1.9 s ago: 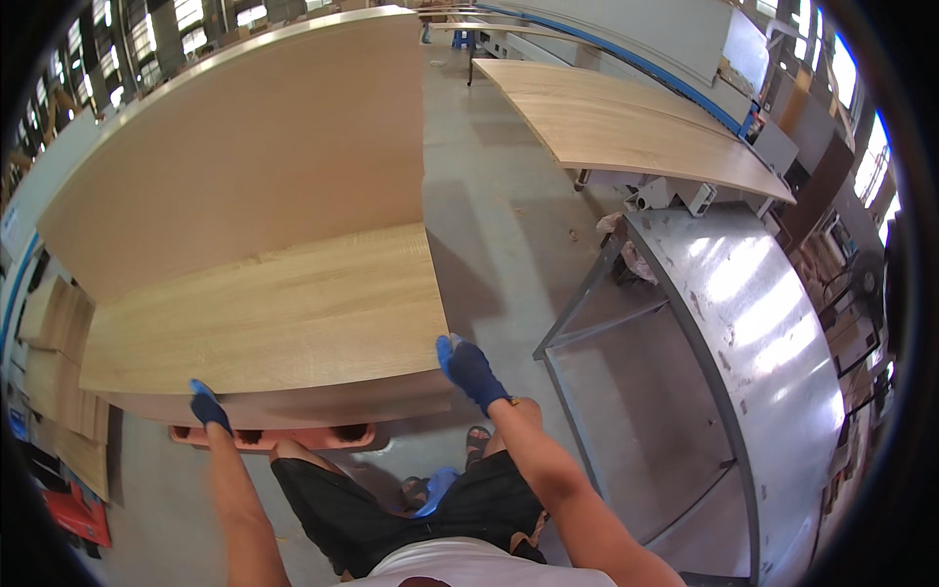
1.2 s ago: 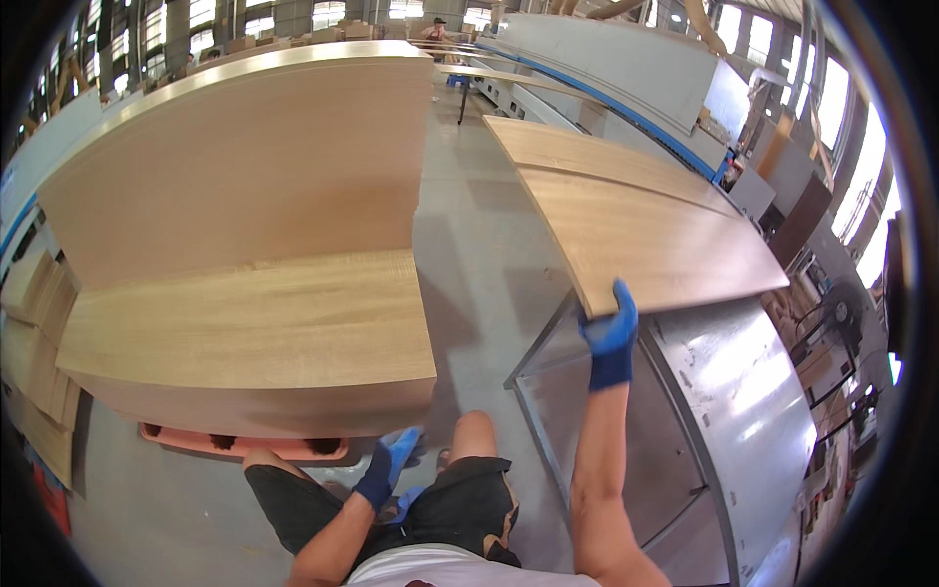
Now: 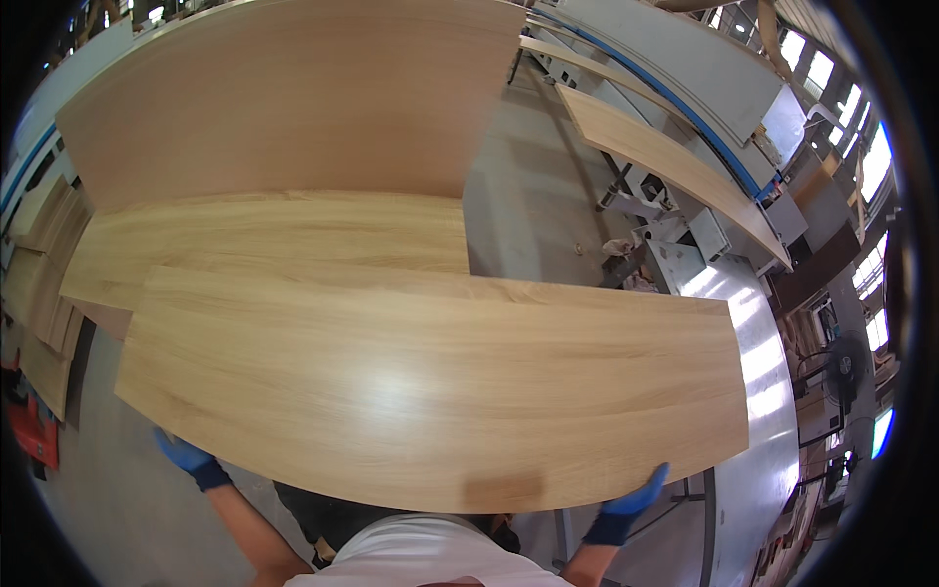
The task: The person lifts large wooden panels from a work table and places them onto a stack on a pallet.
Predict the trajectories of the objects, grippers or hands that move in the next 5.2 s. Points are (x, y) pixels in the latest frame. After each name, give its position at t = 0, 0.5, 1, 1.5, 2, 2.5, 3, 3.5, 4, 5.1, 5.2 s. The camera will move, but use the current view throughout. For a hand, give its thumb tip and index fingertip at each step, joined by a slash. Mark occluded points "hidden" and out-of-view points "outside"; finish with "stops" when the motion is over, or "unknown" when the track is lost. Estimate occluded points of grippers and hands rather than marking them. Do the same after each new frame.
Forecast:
light oak wooden panel: (433, 384) (313, 303) (276, 262) (280, 255) (285, 255) (285, 255) (285, 255) (285, 255) (285, 255) hidden hidden
light oak wooden panel: (675, 164) (675, 164) (675, 164) (675, 164) (704, 208) (709, 307) (646, 379) (454, 370) (328, 312) (250, 245) (282, 241)
left hand: (157, 425)/(164, 402) (206, 361)/(215, 350) (177, 303)/(187, 319) (164, 296)/(173, 320) (247, 354)/(262, 361) (529, 379)/(544, 379) (522, 449)/(534, 442) (143, 402)/(149, 370) (197, 356)/(199, 347) (142, 301)/(153, 315) (160, 306)/(174, 315)
right hand: (673, 461)/(663, 437) (473, 396)/(457, 393) (486, 299)/(483, 312) (462, 291)/(461, 303) (659, 234)/(638, 211) (693, 402)/(685, 384) (610, 502)/(587, 479) (697, 451)/(686, 428) (453, 419)/(438, 419) (454, 291)/(454, 298) (463, 293)/(461, 298)

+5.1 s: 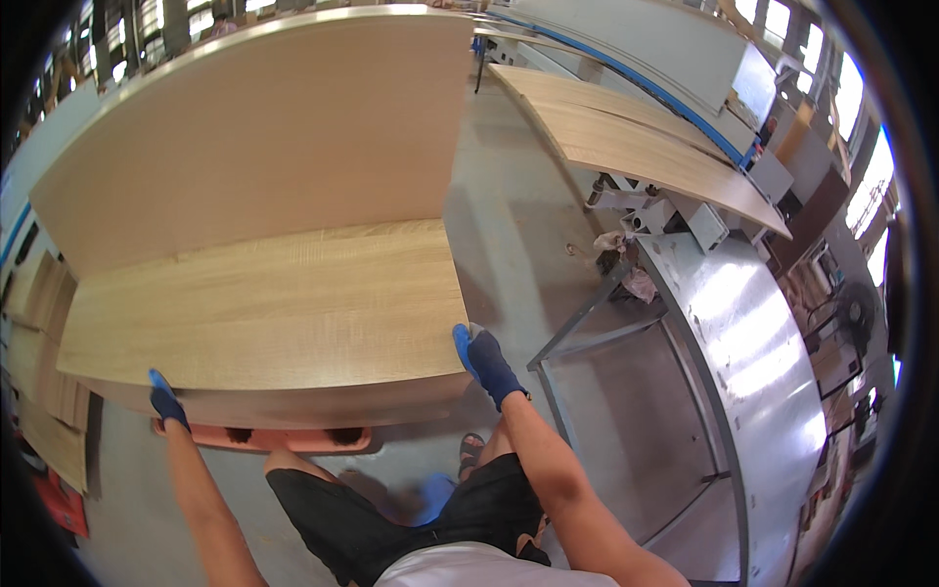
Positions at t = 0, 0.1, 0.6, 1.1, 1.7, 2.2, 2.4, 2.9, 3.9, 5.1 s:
light oak wooden panel: (264, 308) (294, 302) (302, 308) (302, 308) (302, 308) (302, 308) (302, 308) hidden hidden hidden
light oak wooden panel: (668, 161) (668, 161) (720, 211) (745, 362) (585, 415) (420, 418) (358, 363) (298, 324) (293, 304) (293, 304)
light oak wooden panel: (609, 103) (609, 103) (609, 103) (609, 103) (609, 103) (609, 103) (609, 103) (609, 103) (609, 103) (692, 449)
left hand: (168, 363)/(181, 375) (186, 367)/(202, 373) (399, 427)/(411, 429) (567, 422)/(586, 420) (324, 427)/(332, 413) (178, 471)/(184, 448) (209, 435)/(212, 422) (199, 371)/(205, 372) (289, 417)/(300, 426) (522, 474)/(537, 461)
right hand: (474, 327)/(475, 333) (483, 329)/(483, 333) (689, 249)/(659, 232) (722, 463)/(713, 444) (678, 501)/(661, 481) (647, 465)/(631, 443) (502, 461)/(479, 462) (530, 336)/(531, 343) (623, 274)/(585, 257) (628, 526)/(608, 506)

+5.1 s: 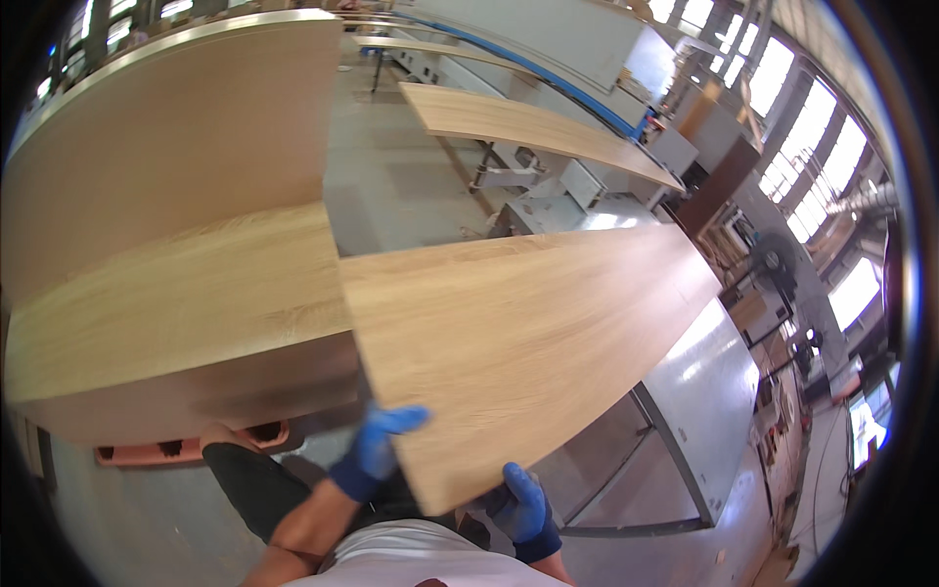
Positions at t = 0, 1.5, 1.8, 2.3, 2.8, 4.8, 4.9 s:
light oak wooden panel: (528, 335) (170, 289) (163, 294) (158, 290) (169, 214) stops
light oak wooden panel: (540, 129) (540, 129) (540, 129) (540, 129) (562, 165) (238, 317) (214, 303)
left hand: (405, 426)/(417, 412) (85, 379)/(86, 399) (75, 380)/(80, 399) (74, 376)/(86, 393) (249, 412)/(256, 415) (135, 413)/(133, 410) (136, 398)/(132, 399)
right hand: (532, 464)/(505, 448) (387, 295)/(385, 304) (360, 300)/(362, 303) (348, 298)/(356, 303) (539, 210)/(510, 198) (367, 397)/(350, 401) (388, 366)/(376, 361)

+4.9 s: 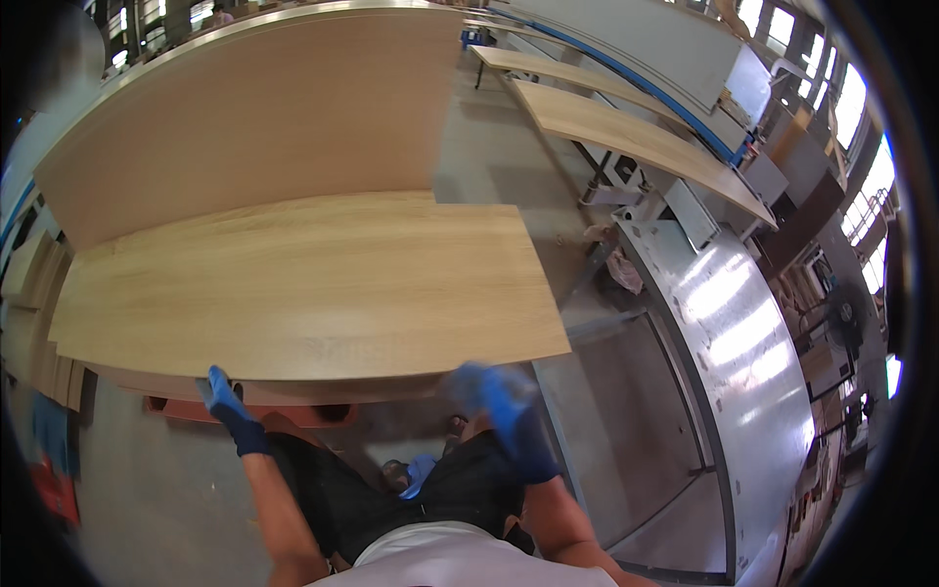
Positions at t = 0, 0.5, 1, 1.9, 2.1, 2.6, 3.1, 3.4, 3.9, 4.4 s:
light oak wooden panel: (308, 291) (258, 272) (281, 272) (281, 272) (281, 272) (281, 272) (281, 272) (281, 272) (281, 272) hidden
light oak wooden panel: (646, 139) (646, 139) (646, 139) (744, 308) (735, 337) (714, 432) (544, 555) (418, 477) (333, 316) (288, 261)
left hand: (205, 370)/(200, 368) (169, 333)/(157, 354) (160, 350)/(157, 341) (644, 342)/(668, 345) (717, 398)/(717, 395) (716, 542)/(718, 529) (278, 431)/(311, 416) (140, 431)/(152, 404) (200, 391)/(201, 380) (151, 326)/(153, 346)
right hand: (486, 379)/(475, 372) (461, 295)/(461, 297) (511, 269)/(483, 266) (705, 441)/(746, 417) (715, 487)/(735, 469) outside/(730, 556) (663, 483)/(638, 452) (710, 422)/(701, 400) (441, 423)/(420, 427) (514, 296)/(506, 310)

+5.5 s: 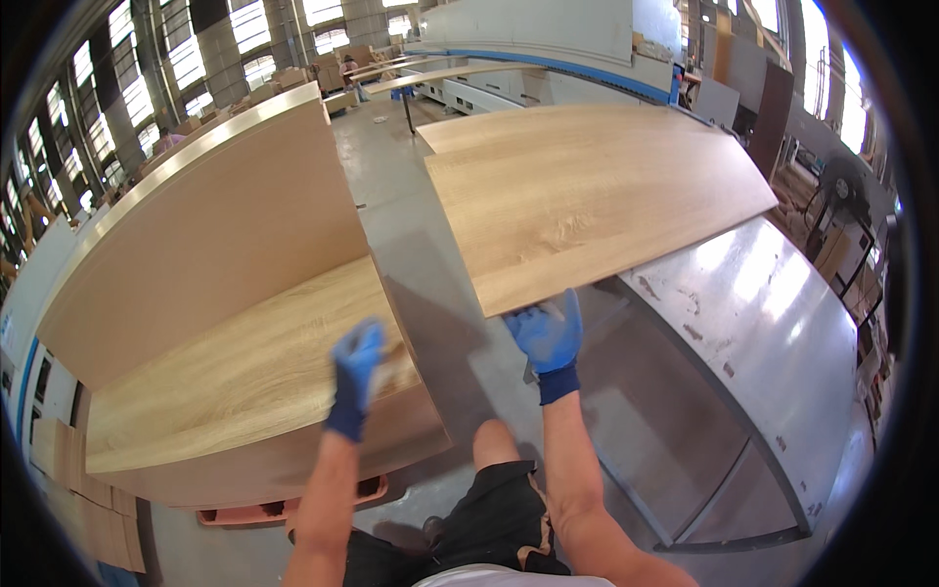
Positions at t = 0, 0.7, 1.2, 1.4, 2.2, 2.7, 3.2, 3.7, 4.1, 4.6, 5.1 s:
light oak wooden panel: (602, 205) (555, 330) (366, 441) (345, 415) (242, 381) (232, 374) (243, 378) stops
light oak wooden panel: (550, 122) (550, 122) (550, 122) (550, 122) (550, 122) (550, 122) (594, 166) (605, 286) (564, 341) (378, 429) (294, 396)
left hand: (375, 331)/(381, 325) (437, 446)/(444, 427) (175, 543)/(183, 524) (185, 524)/(191, 510) (173, 448)/(174, 467) (158, 455)/(165, 470) (327, 471)/(337, 468) (499, 427)/(517, 414) (496, 450)/(500, 430) (180, 540)/(172, 521) (227, 481)/(223, 472)
right hand: (568, 288)/(535, 274) (550, 437)/(528, 423) (683, 410)/(666, 392) (479, 470)/(456, 479) (435, 344)/(432, 344) (403, 354)/(411, 348) (578, 222)/(547, 215) (637, 369)/(616, 350) (593, 458)/(565, 447) (689, 397)/(670, 379) (418, 470)/(403, 449)

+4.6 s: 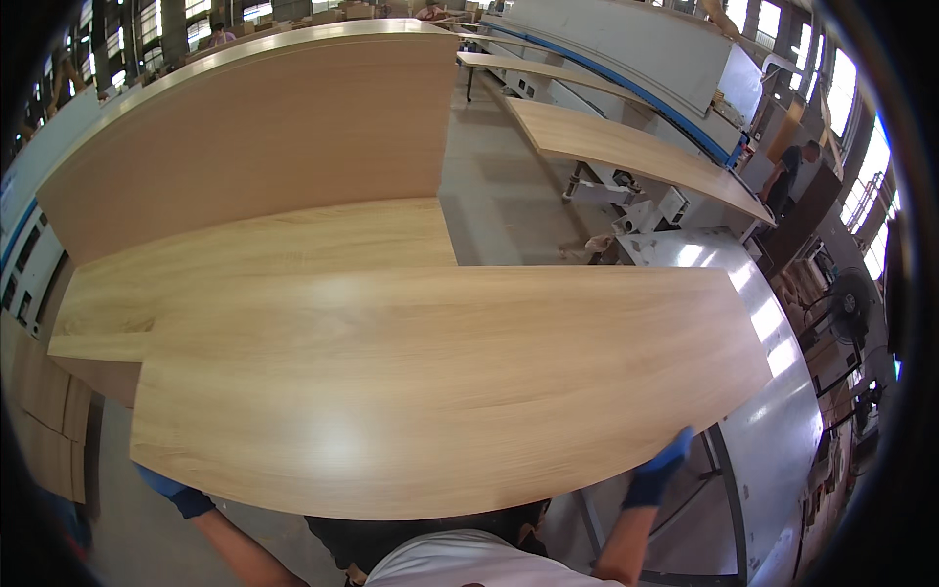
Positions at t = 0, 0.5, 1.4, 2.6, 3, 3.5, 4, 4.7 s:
light oak wooden panel: (448, 379) (324, 323) (275, 282) (261, 283) (261, 283) (261, 283) (261, 283) hidden
light oak wooden panel: (638, 153) (638, 153) (638, 153) (678, 296) (659, 336) (471, 361) (343, 327) (261, 282)
left hand: (146, 454)/(141, 429) (220, 398)/(215, 387) (158, 343)/(161, 359) (491, 407)/(502, 401) (602, 416)/(606, 405) (169, 415)/(177, 392) (187, 407)/(186, 399) (139, 343)/(138, 361)
right hand: (689, 426)/(676, 405) (468, 430)/(456, 404) (462, 294)/(466, 303) (671, 390)/(660, 367) (647, 452)/(633, 427) (723, 407)/(704, 393) (446, 454)/(430, 442) (472, 294)/(468, 301)

